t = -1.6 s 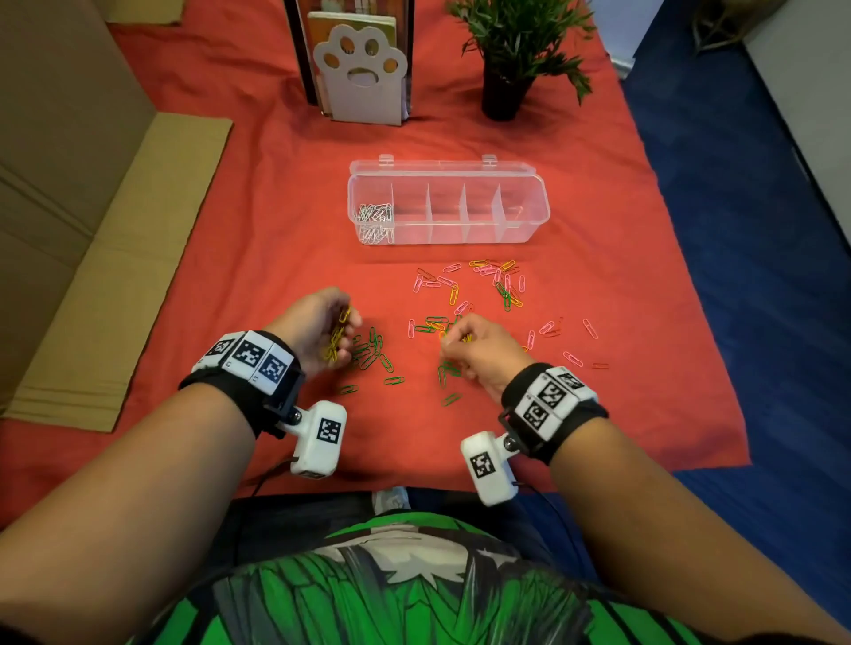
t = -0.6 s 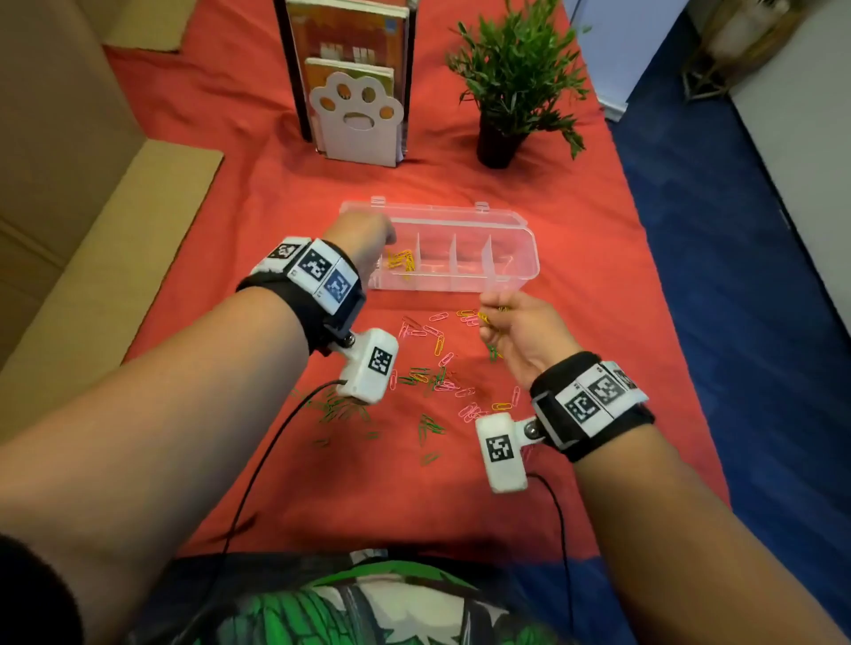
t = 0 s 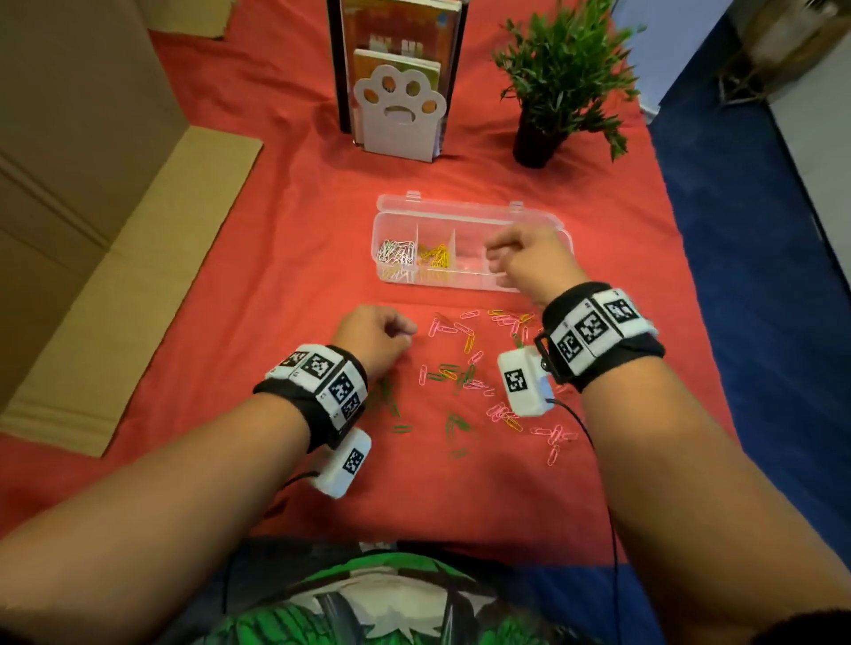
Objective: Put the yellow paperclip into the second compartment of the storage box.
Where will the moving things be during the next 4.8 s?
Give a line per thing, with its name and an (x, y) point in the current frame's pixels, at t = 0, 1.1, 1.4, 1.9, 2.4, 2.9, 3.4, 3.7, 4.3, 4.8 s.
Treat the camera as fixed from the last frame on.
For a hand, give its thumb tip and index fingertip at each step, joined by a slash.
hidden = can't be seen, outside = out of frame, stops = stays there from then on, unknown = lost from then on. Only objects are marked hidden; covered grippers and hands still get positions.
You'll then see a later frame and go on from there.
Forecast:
bunch of yellow paperclips: hidden hidden (552, 342) (537, 326) (522, 310) (521, 316) (520, 322) (556, 379) (567, 423) hidden
left hand: (406, 339)/(412, 333) (452, 377)/(442, 369) (442, 345)/(452, 347) (482, 337)/(467, 345) (461, 339)/(459, 343) (436, 342)/(450, 336) (482, 384)/(480, 380) (483, 398)/(494, 378) (506, 429)/(504, 425) (490, 429)/(478, 414)
right hand: (504, 259)/(480, 251) (530, 361)/(530, 343) (560, 341)/(552, 333) (534, 324)/(529, 310) (521, 320)/(531, 313) (496, 313)/(501, 301) (525, 324)/(528, 326) (561, 382)/(564, 369) (563, 400)/(553, 400) (542, 408)/(536, 395)

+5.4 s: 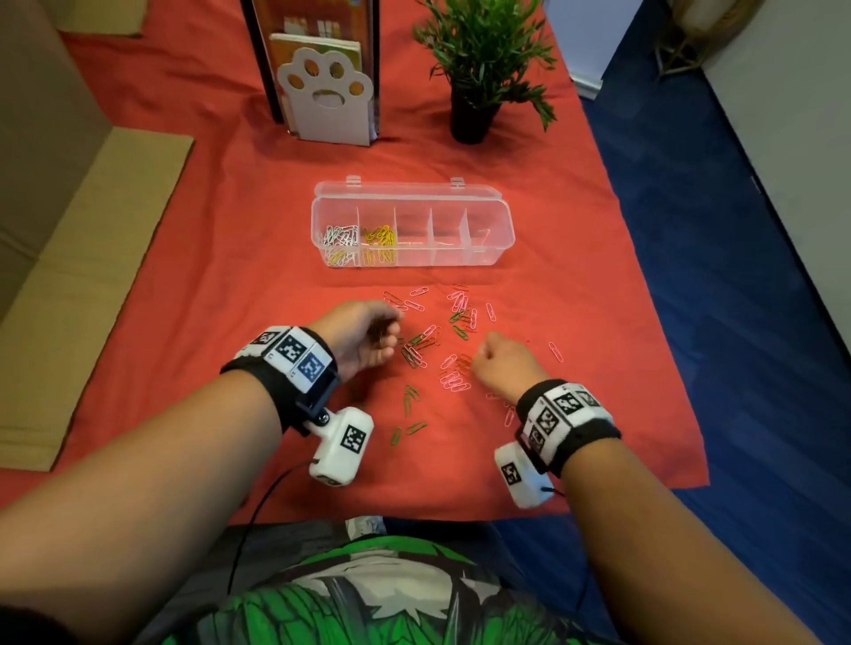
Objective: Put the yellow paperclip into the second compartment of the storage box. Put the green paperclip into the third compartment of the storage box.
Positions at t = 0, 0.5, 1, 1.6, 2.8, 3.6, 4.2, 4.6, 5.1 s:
bunch of green paperclips: hidden hidden hidden hidden hidden hidden (311, 405) (299, 395) (284, 382)
bunch of green paperclips: hidden hidden hidden hidden (408, 398) (458, 367) hidden hidden hidden
left hand: (396, 311)/(402, 314) (355, 206)/(351, 201) (297, 353)/(305, 343) (312, 419)/(308, 408) (362, 414)/(358, 404) (411, 412)/(398, 426) (323, 388)/(321, 394) (287, 357)/(271, 362) (300, 365)/(302, 363)
right hand: (480, 359)/(476, 364) (468, 273)/(458, 266) (387, 219)/(369, 196) (406, 436)/(402, 420) (418, 398)/(421, 388) (444, 351)/(440, 352) (368, 356)/(366, 343) (375, 342)/(366, 343) (364, 352)/(346, 356)

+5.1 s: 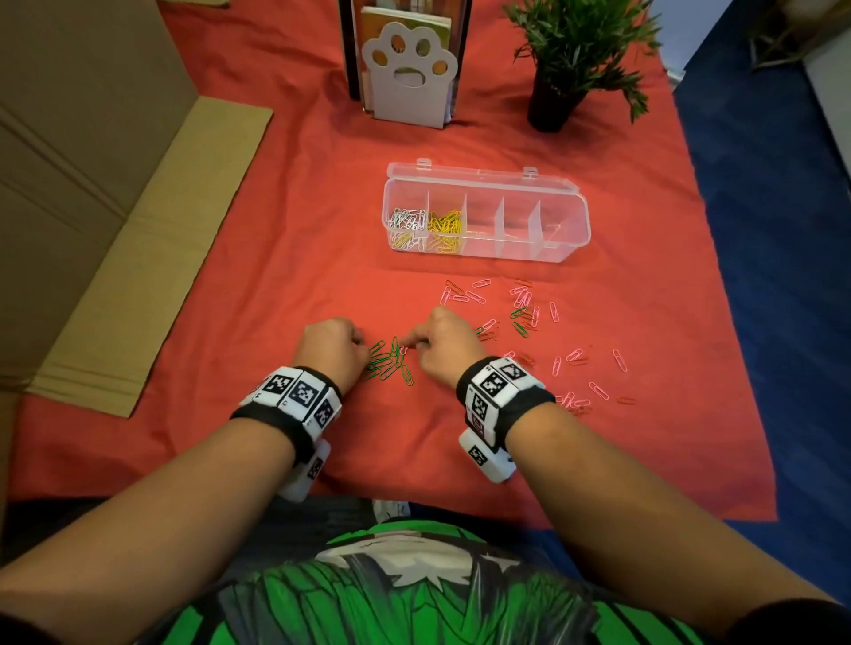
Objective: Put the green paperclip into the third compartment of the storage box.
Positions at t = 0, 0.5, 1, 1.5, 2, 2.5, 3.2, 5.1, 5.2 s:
bunch of green paperclips: (347, 360) (335, 347) hidden hidden hidden hidden hidden (482, 229) (482, 229)
bunch of green paperclips: hidden hidden hidden hidden (421, 347) (422, 349) hidden hidden (500, 255)
left hand: (360, 345)/(361, 343) (346, 325)/(347, 326) (374, 366)/(372, 355) (364, 337)/(371, 336) (392, 351)/(373, 346) (388, 337)/(381, 348) (404, 345)/(401, 338) (444, 186)/(453, 173) (424, 225)/(439, 211)
right hand: (424, 340)/(405, 341) (420, 340)/(404, 336) (417, 357)/(416, 348) (431, 363)/(438, 348) (423, 348)/(441, 345) (434, 343)/(433, 353) (430, 344)/(437, 328) (483, 297)/(479, 309) (511, 245)/(508, 260)

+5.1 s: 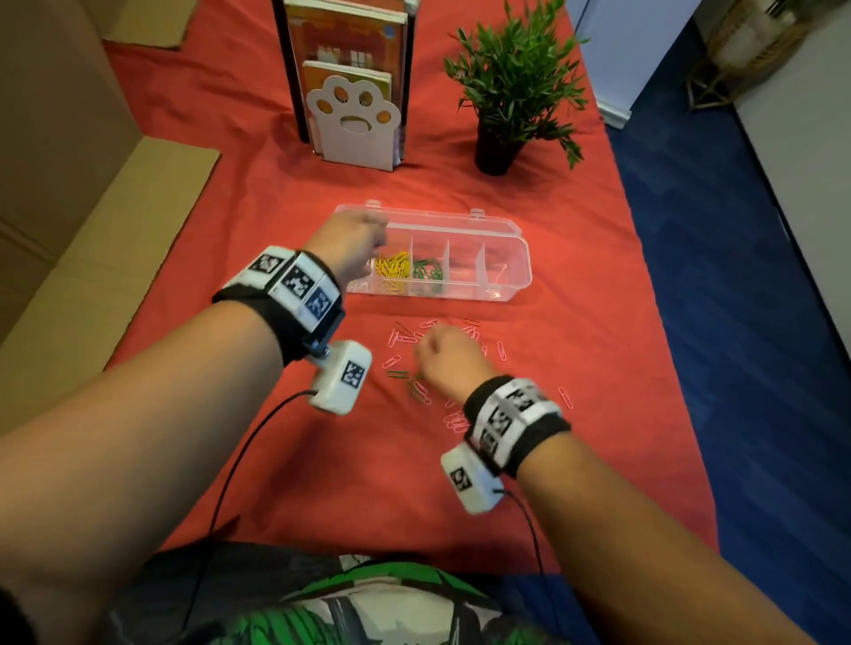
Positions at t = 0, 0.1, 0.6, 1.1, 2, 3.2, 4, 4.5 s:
left hand: (381, 234)/(392, 221) (364, 272)/(379, 257) (396, 372)/(405, 361) (398, 371)/(407, 367) (414, 364)/(413, 363) (400, 396)/(397, 392) (408, 260)/(414, 247) (346, 367)/(352, 356)
right hand: (425, 342)/(422, 353) (450, 290)/(448, 305) (457, 260)/(445, 257) (469, 360)/(462, 347) (476, 378)/(480, 361) (479, 387)/(456, 382) (528, 286)/(502, 276) (498, 233)/(473, 217)

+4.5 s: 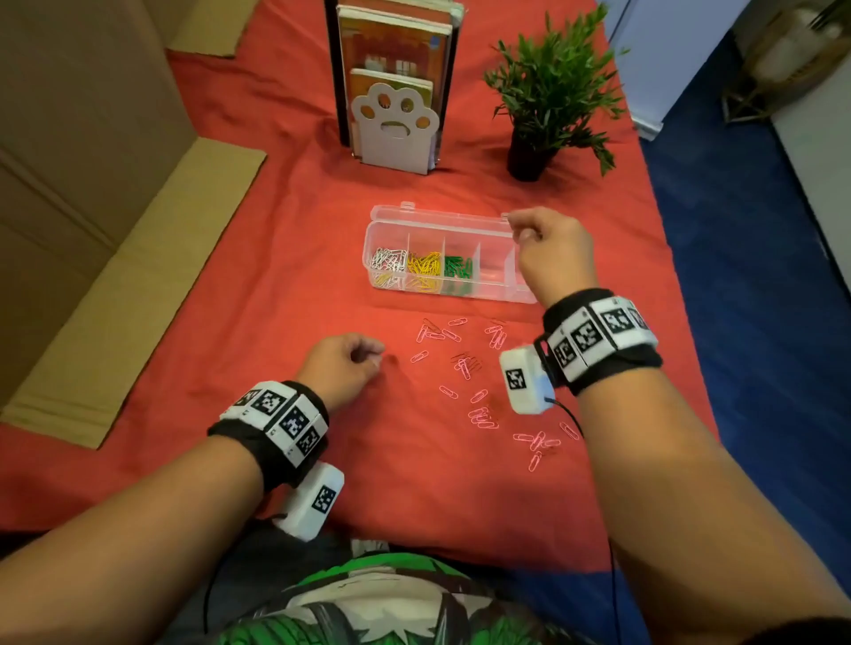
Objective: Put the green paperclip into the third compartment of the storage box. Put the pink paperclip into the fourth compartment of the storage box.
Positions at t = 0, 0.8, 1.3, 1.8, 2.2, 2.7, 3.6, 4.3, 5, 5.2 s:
left hand: (378, 358)/(384, 348) (442, 387)/(454, 380) (448, 391)/(454, 383) (447, 403)/(464, 397) (485, 424)/(478, 408) (474, 399)/(472, 401) (482, 397)/(473, 386) (481, 398)/(472, 399) (478, 412)/(476, 390) (466, 402)/(456, 400)
right hand: (532, 234)/(508, 218) (540, 452)/(544, 433) (546, 431)/(538, 419) (533, 424)/(530, 413) (552, 408)/(552, 415) (542, 398)/(537, 404) (544, 400)/(538, 383) (531, 410)/(522, 390) (564, 380)/(560, 381) (574, 363)/(557, 370)

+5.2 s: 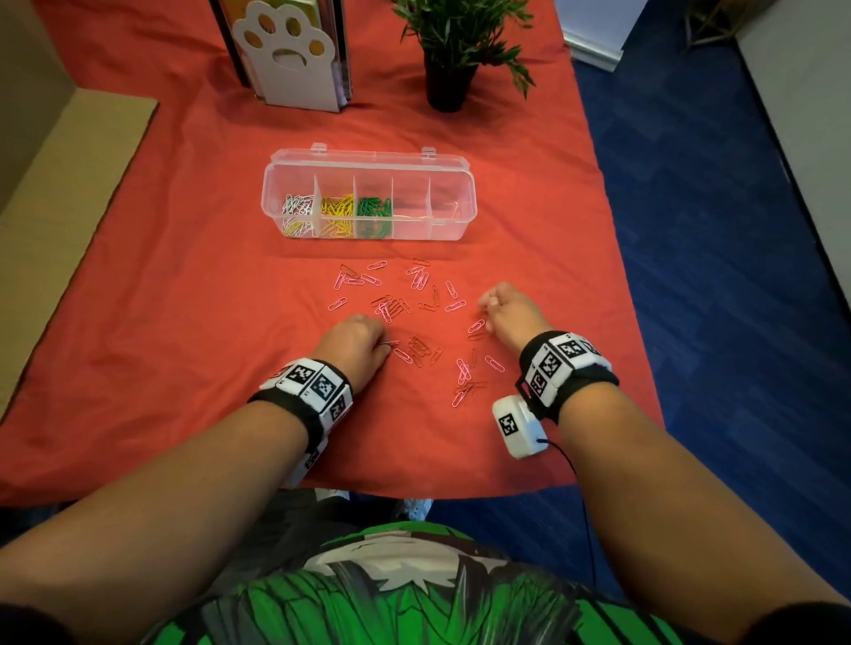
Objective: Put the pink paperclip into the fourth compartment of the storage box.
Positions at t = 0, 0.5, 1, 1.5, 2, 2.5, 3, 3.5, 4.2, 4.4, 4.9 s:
bunch of pink paperclips: hidden (347, 312) hidden hidden hidden hidden hidden (329, 300) (329, 313) (329, 317) (329, 325)
bunch of pink paperclips: hidden hidden hidden (449, 281) (423, 295) (418, 295) (414, 295) (409, 294) hidden hidden hidden
left hand: (387, 344)/(378, 344) (352, 293)/(359, 299) (346, 286)/(334, 293) (331, 300)/(327, 302) (339, 296)/(335, 308) (340, 273)/(331, 295) (352, 303)/(344, 300) (326, 281)/(329, 286) (365, 319)/(360, 316) (366, 315)/(360, 322) (337, 300)/(355, 298)
right hand: (494, 295)/(480, 304) (468, 293)/(450, 292) (463, 284)/(456, 270) (432, 267)/(421, 269) (409, 275)/(395, 267) (428, 297)/(411, 302) (389, 320)/(381, 302) (409, 287)/(403, 275) (389, 314)/(388, 304) (394, 316)/(398, 306) (394, 298)/(396, 296)

